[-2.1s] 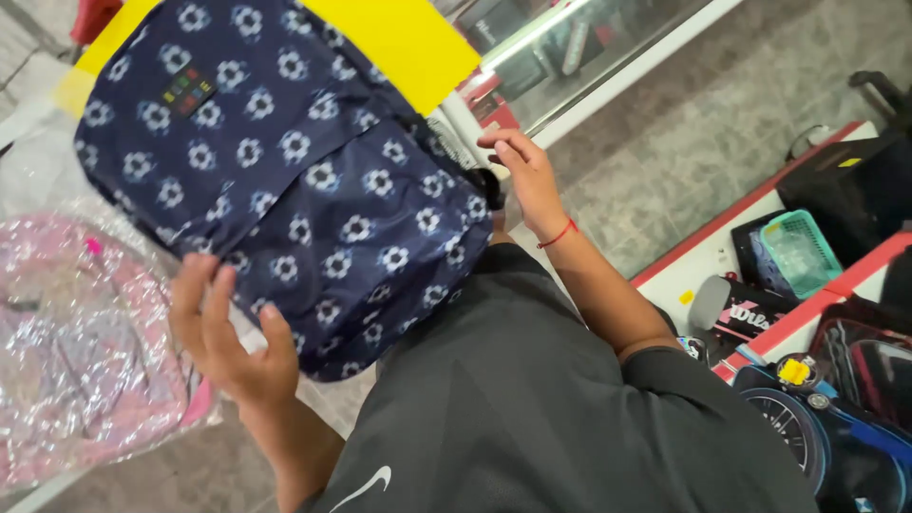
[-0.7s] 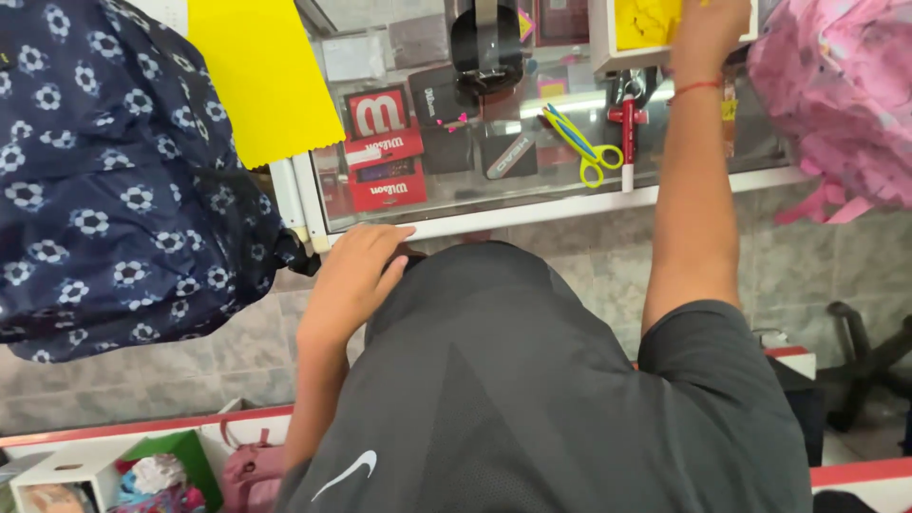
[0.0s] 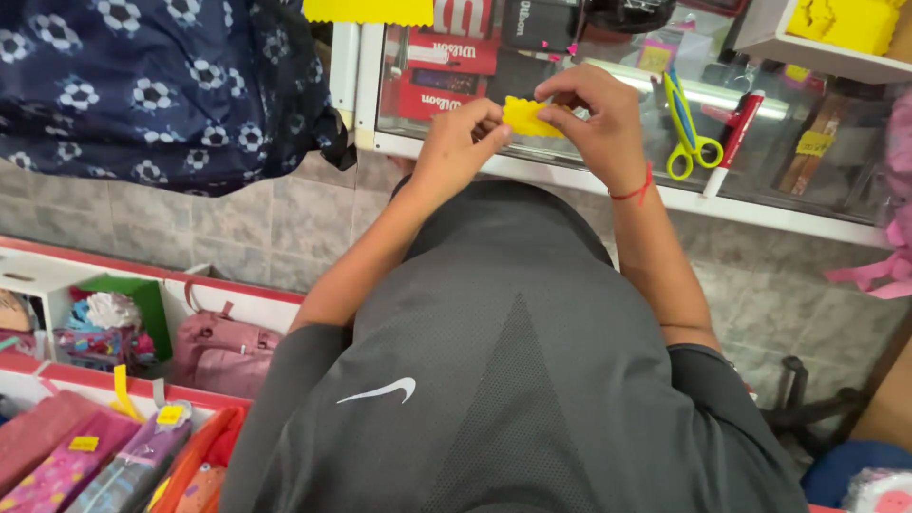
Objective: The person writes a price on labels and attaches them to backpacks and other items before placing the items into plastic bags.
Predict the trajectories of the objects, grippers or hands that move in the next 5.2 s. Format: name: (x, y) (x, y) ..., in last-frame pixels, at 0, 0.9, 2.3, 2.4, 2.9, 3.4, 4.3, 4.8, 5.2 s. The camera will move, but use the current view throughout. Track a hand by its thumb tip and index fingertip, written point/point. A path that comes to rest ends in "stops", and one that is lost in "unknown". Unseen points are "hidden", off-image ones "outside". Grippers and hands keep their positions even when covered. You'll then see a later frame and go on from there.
yellow zigzag-edged price label: (530, 117) (519, 97) (513, 81) (513, 81) (510, 93) (509, 96) (507, 96) (507, 99) (514, 98)
red marker: (738, 131) (766, 122) (547, 106) (550, 104) (549, 104) (537, 113) (537, 116) (533, 114) (556, 107)
white marker cap: (715, 181) hidden hidden hidden hidden hidden (500, 152) hidden hidden
left hand: (506, 133)/(503, 135) (500, 150)/(514, 111) (476, 121)/(495, 103) (478, 116)/(498, 102) (479, 134)/(498, 113) (479, 139)/(496, 114) stops
right hand: (538, 107)/(542, 97) (756, 149)/(765, 146) (534, 90)/(528, 92) (536, 89)/(530, 91) (534, 89)/(530, 93) (522, 100)/(519, 105) (523, 104)/(521, 113) (517, 101)/(517, 110) (539, 93)/(535, 97)

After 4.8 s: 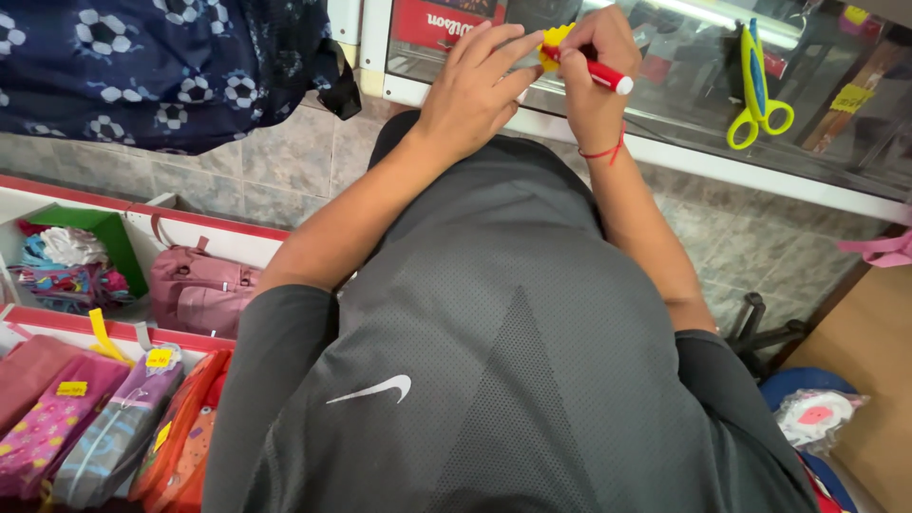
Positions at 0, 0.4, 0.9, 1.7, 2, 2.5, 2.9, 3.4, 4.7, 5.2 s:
red marker: (590, 68) (621, 62) (598, 65) (617, 59) (610, 64) (608, 61) (612, 65) (614, 63) (644, 64) (630, 61)
right hand: (573, 49)/(571, 61) (603, 41)/(595, 46) (577, 48)/(567, 52) (597, 41)/(587, 52) (590, 49)/(579, 61) (592, 43)/(583, 53) (596, 52)/(588, 63) (597, 44)/(591, 54) (628, 43)/(613, 50) (615, 45)/(602, 52)

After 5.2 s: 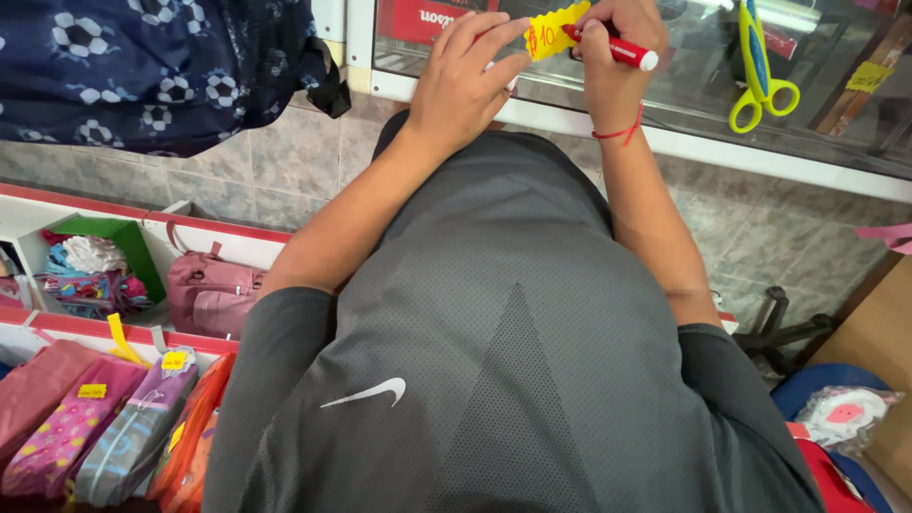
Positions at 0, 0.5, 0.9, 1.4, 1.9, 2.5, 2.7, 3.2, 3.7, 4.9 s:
red marker: (613, 46) (627, 45) (619, 43) (636, 47) (630, 43) (625, 137) (629, 152) (634, 182) (673, 133) (855, 114)
white marker cap: hidden hidden hidden hidden hidden (541, 130) (548, 145) (559, 151) (570, 157) hidden
left hand: (502, 72)/(524, 59) (499, 72)/(521, 58) (498, 72)/(520, 58) (500, 71)/(520, 58) (502, 72)/(520, 58) (560, 152)/(535, 130) (567, 165)/(543, 143) (548, 189)/(534, 155) (579, 181)/(585, 144) (565, 133)/(577, 126)
right hand: (597, 30)/(584, 38) (611, 22)/(594, 30) (605, 27)/(589, 33) (624, 25)/(606, 32) (619, 20)/(604, 30) (617, 105)/(585, 132) (601, 122)/(578, 149) (580, 153)/(566, 176) (783, 44)/(762, 51) outside

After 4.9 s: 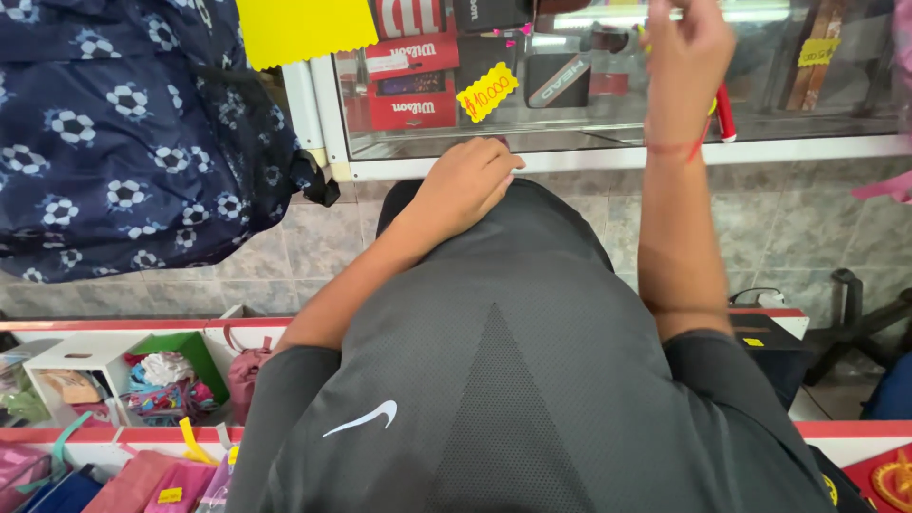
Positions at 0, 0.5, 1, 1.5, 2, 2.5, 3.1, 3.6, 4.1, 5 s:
piece of clear adhesive tape: hidden hidden hidden hidden hidden hidden (574, 16) (532, 82) (470, 116) (478, 116)
left hand: (509, 175)/(517, 168) (511, 178)/(514, 171) (511, 179)/(515, 174) (512, 182)/(516, 177) (512, 183)/(515, 177) (536, 92)/(538, 84) (569, 11)/(551, 64) (531, 84)/(525, 87) (430, 109)/(436, 109) (465, 134)/(459, 113)

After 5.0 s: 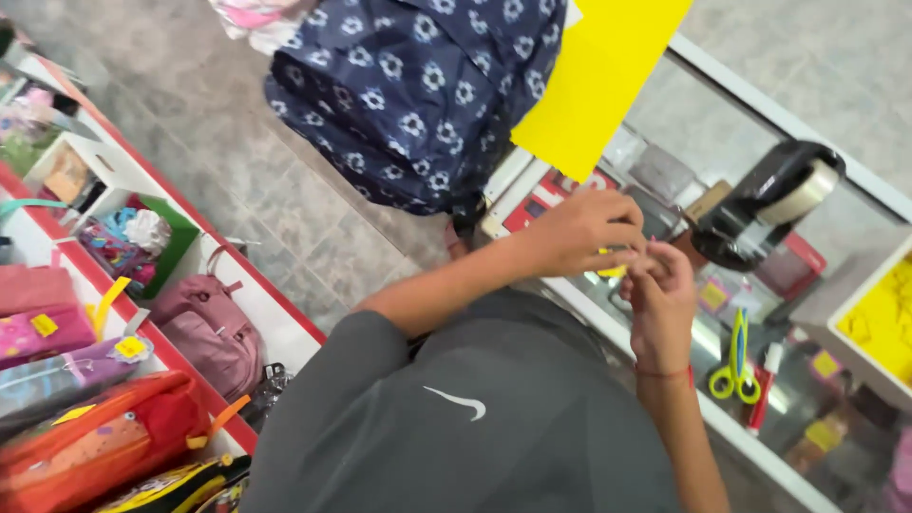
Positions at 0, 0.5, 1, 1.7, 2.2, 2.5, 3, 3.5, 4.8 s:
yellow zigzag-edged price label: (613, 265) (613, 265) (613, 265) (613, 265) (622, 262) (622, 264) (627, 271) (587, 295) (439, 200)
piece of clear adhesive tape: (637, 261) (631, 272) (629, 285) (633, 291) (627, 304) (624, 300) (621, 308) hidden (448, 208)
left hand: (640, 260)/(640, 247) (638, 273)/(632, 267) (622, 269)/(630, 279) (622, 286)/(627, 284) (609, 274)/(623, 234) (604, 272)/(611, 246) (606, 266)/(617, 256) (574, 274)/(578, 273) (400, 178)/(414, 176)
right hand: (634, 266)/(650, 249) (623, 280)/(626, 270) (659, 312)/(651, 297) (640, 306)/(643, 292) (647, 307)/(642, 300) (627, 316)/(632, 289) (630, 323)/(632, 299) (614, 305)/(630, 269) (463, 225)/(490, 200)

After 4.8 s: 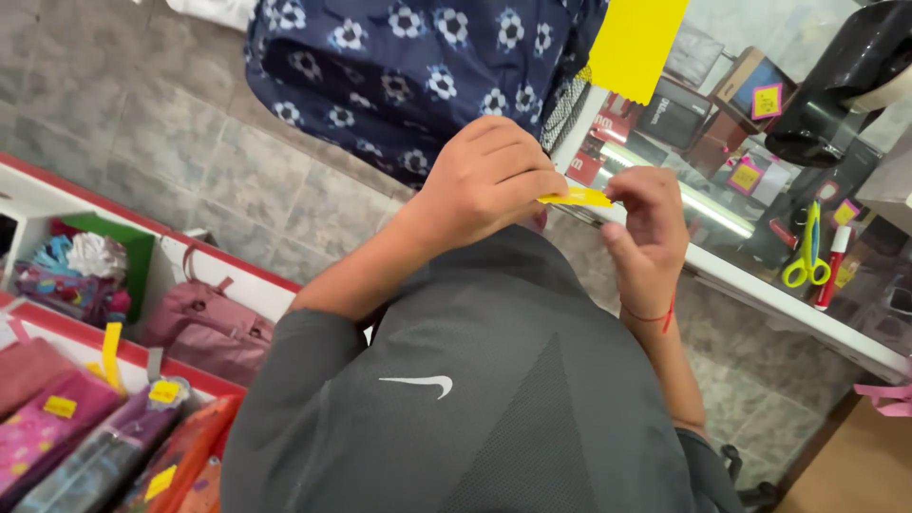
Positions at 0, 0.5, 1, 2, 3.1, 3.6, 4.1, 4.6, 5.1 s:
navy soccer-ball print backpack: (428, 36) (428, 36) (428, 36) (428, 36) (428, 36) (428, 36) (428, 36) (428, 36) outside
yellow zigzag-edged price label: (576, 197) (589, 2) outside outside outside outside outside outside outside
left hand: (560, 198)/(561, 183) (467, 123)/(450, 38) (420, 140)/(434, 120) (423, 148)/(437, 141) (430, 172)/(442, 164) (440, 191)/(459, 181) (448, 199)/(463, 189) (492, 200)/(495, 165) (381, 72)/(363, 40)

